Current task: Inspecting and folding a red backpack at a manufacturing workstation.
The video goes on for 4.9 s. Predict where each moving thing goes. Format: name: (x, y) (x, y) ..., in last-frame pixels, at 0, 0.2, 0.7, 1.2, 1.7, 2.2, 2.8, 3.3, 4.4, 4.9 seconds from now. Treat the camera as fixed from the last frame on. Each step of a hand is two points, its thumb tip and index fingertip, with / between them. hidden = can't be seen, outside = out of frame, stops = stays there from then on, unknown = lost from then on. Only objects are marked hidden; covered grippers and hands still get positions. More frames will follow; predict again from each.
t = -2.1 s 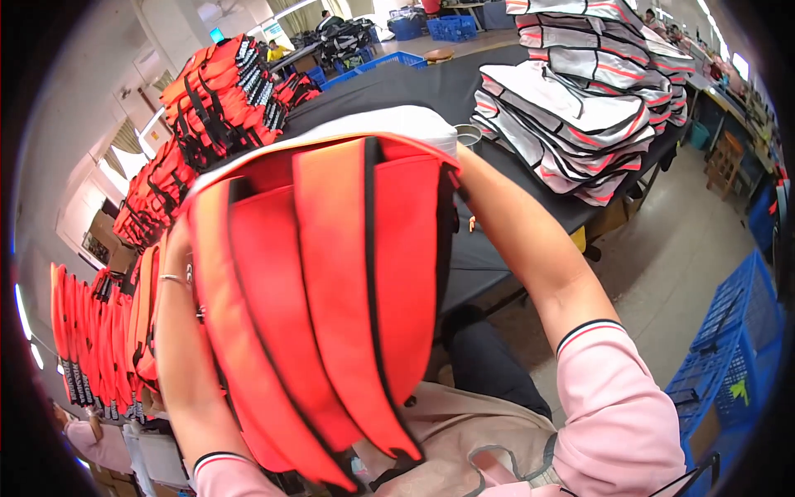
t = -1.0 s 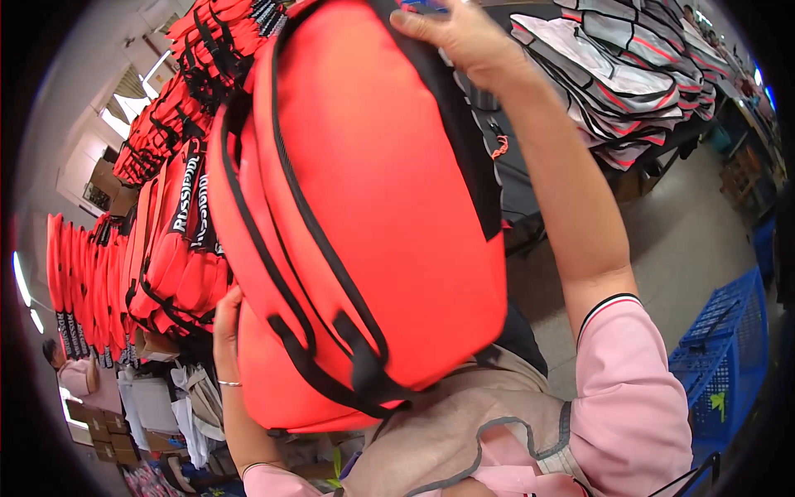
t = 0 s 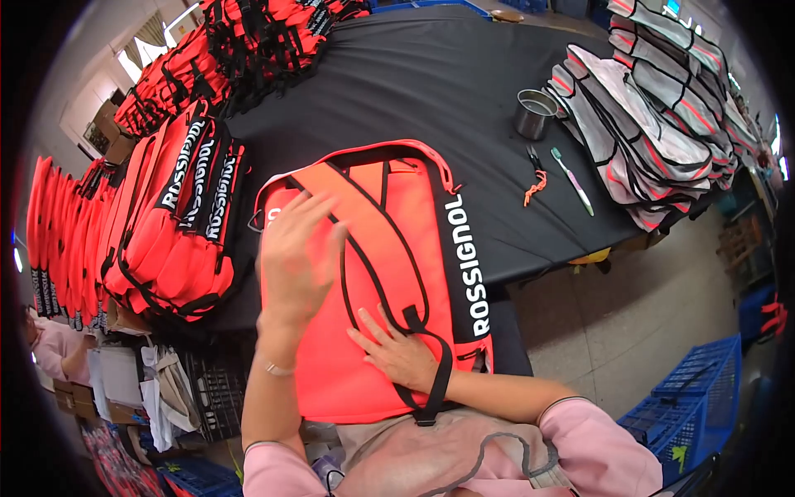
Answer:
red Rossignol backpack: (373, 280) (360, 286) (369, 272) (360, 280) (361, 291) (378, 307) (374, 320) (378, 327) (400, 319) (406, 316)
left hand: (341, 227)/(333, 196) (394, 250)/(391, 216) (407, 319)/(410, 280) (401, 312)/(402, 281) (374, 183)/(415, 126) (374, 233)/(377, 198) (372, 338)/(387, 321) (389, 341)/(369, 345) (405, 327)/(407, 307) (420, 342)/(411, 317)
right hand: (369, 358)/(355, 330) (407, 388)/(383, 357) (415, 161)/(415, 150) (413, 179)/(411, 176) (424, 198)/(414, 184) (436, 223)/(430, 197) (437, 310)/(419, 290) (416, 343)/(448, 352) (398, 253)/(405, 282) (379, 246)/(408, 271)

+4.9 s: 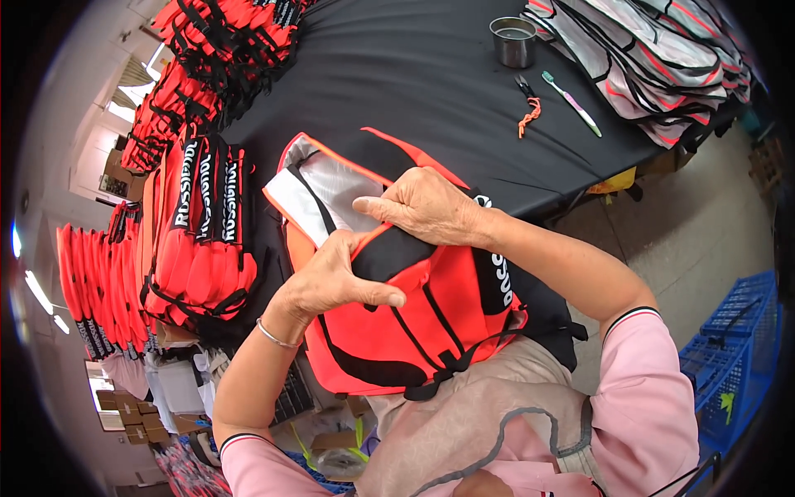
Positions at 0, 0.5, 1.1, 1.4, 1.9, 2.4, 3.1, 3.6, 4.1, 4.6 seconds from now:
red Rossignol backpack: (397, 273) (375, 277) (346, 244) (317, 281) (307, 302) (304, 338) (301, 329) (336, 332) (291, 305) (317, 272)
left hand: (409, 299)/(403, 274) (265, 148)/(266, 118) (236, 180)/(228, 158) (241, 174)/(220, 162) (229, 196)/(236, 182) (275, 286)/(301, 265) (276, 296)/(293, 208) (262, 318)/(292, 300) (189, 313)/(194, 238) (178, 265)/(199, 227)
right hand: (358, 208)/(400, 227) (435, 174)/(470, 213) (467, 23)/(485, 41) (262, 197)/(220, 172) (252, 169)/(212, 160) (268, 289)/(277, 279) (208, 194)/(205, 170) (249, 197)/(233, 198) (264, 136)/(285, 131) (389, 120)/(407, 109)

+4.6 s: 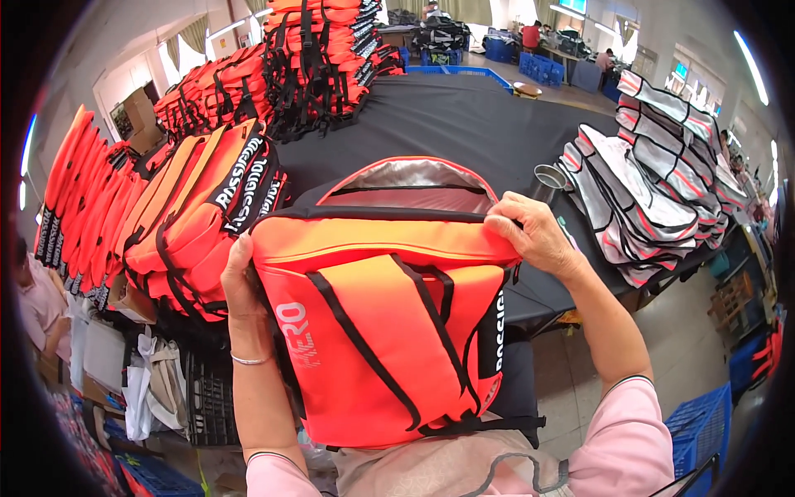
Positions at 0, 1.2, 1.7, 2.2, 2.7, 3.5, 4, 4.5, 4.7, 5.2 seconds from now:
red Rossignol backpack: (391, 311) (410, 312) (420, 321) (427, 327) (435, 330) (429, 331) (427, 331) (426, 328) (425, 329) (426, 321)
thread snips with orange cord: hidden (545, 227) (545, 227) (545, 227) (541, 233) (487, 238) (479, 225) (481, 230) (478, 229) (464, 221)
left hand: (242, 240)/(271, 220) (375, 294)/(389, 274) (391, 218)/(389, 203) (387, 233)/(383, 209) (430, 272)/(427, 246) (438, 293)/(445, 269) (452, 284)/(451, 268) (448, 258)/(443, 250) (445, 257)/(440, 255) (435, 258)/(432, 259)
right hand: (487, 222)/(494, 219) (439, 314)/(424, 284) (391, 214)/(394, 202) (424, 271)/(428, 241) (535, 239)/(543, 233) (481, 244)/(490, 241) (463, 242)/(479, 225) (467, 246)/(479, 232) (466, 246)/(477, 231) (462, 236)/(467, 216)

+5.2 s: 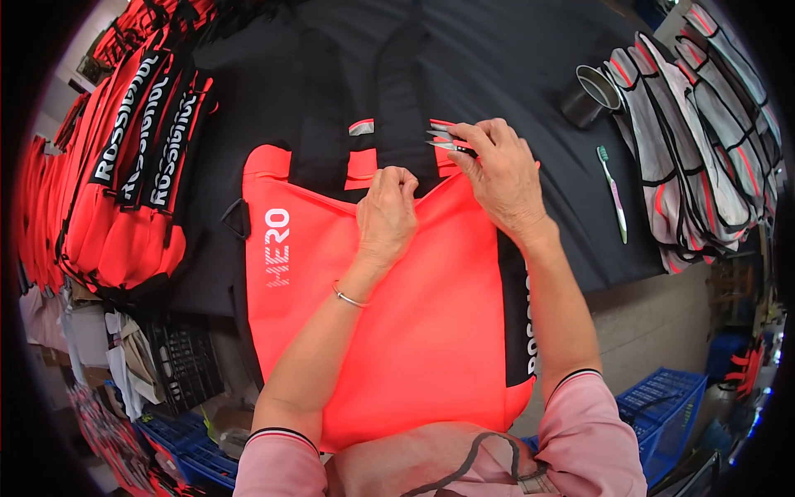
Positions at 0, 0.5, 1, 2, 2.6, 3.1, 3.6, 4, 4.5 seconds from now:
thread snips with orange cord: (455, 140) (432, 172) (478, 112) (454, 164) (453, 167) (451, 169) (441, 175) (442, 179) (411, 179)
left hand: (409, 182)/(404, 183) (413, 182)/(408, 181) (482, 241)/(479, 236) (393, 164)/(386, 152) (391, 239)/(399, 222) (369, 210)/(372, 201) (320, 209)/(310, 195) (304, 228)/(256, 174) (284, 229)/(258, 190)
right hand: (452, 157)/(463, 126) (444, 177)/(449, 160) (474, 123)/(486, 102) (455, 167)/(463, 148) (453, 171)/(461, 151) (456, 172)/(461, 151) (455, 179)/(454, 158) (459, 183)/(452, 159) (433, 172)/(424, 154)

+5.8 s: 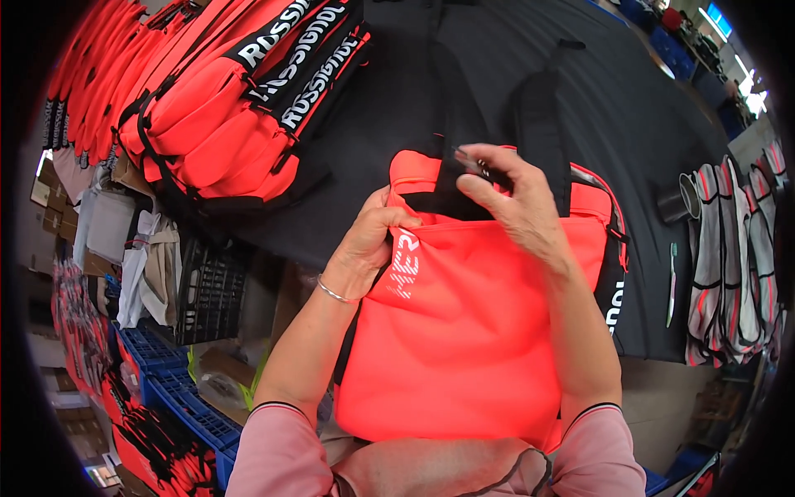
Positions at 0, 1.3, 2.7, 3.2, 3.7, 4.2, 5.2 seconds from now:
red Rossignol backpack: (472, 298) (467, 295) (502, 306) (495, 298) (499, 312) (567, 371) (503, 318)
thread snips with orange cord: (487, 171) (458, 216) (655, 350) (601, 133) (598, 190) (615, 310) (560, 376)
left hand: (420, 220)/(428, 184) (418, 220)/(425, 188) (490, 216)/(484, 163) (494, 242)/(512, 203) (479, 70)/(487, 89) (576, 286)/(585, 269) (518, 365)/(526, 351)
right hand: (465, 179)/(465, 158) (455, 226)/(470, 210) (658, 328)/(644, 340) (585, 132)/(581, 150) (579, 175)/(572, 170) (604, 292)/(603, 294) (558, 380)/(566, 375)

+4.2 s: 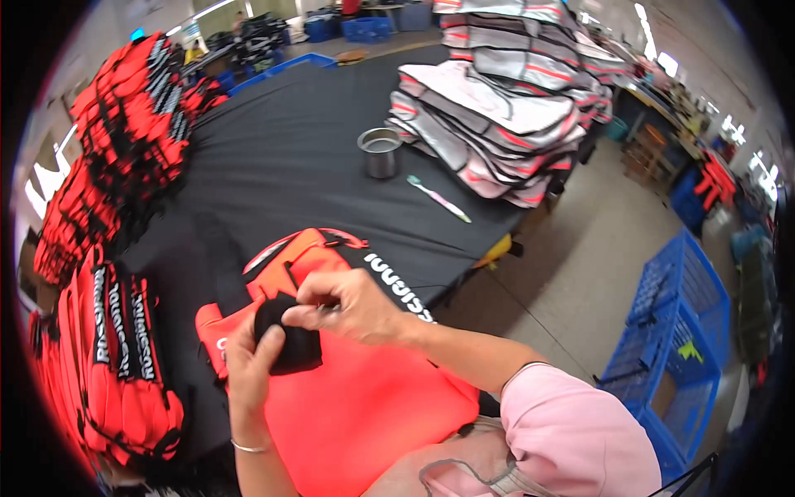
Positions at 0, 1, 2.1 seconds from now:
red Rossignol backpack: (348, 367) (323, 370) (325, 375)
thread snips with orange cord: (325, 307) (387, 363) (391, 368)
left hand: (276, 329)/(283, 312) (368, 383)/(359, 371) (377, 394)/(368, 381)
right hand: (295, 313)/(304, 311) (386, 368)/(393, 358) (386, 374)/(392, 365)

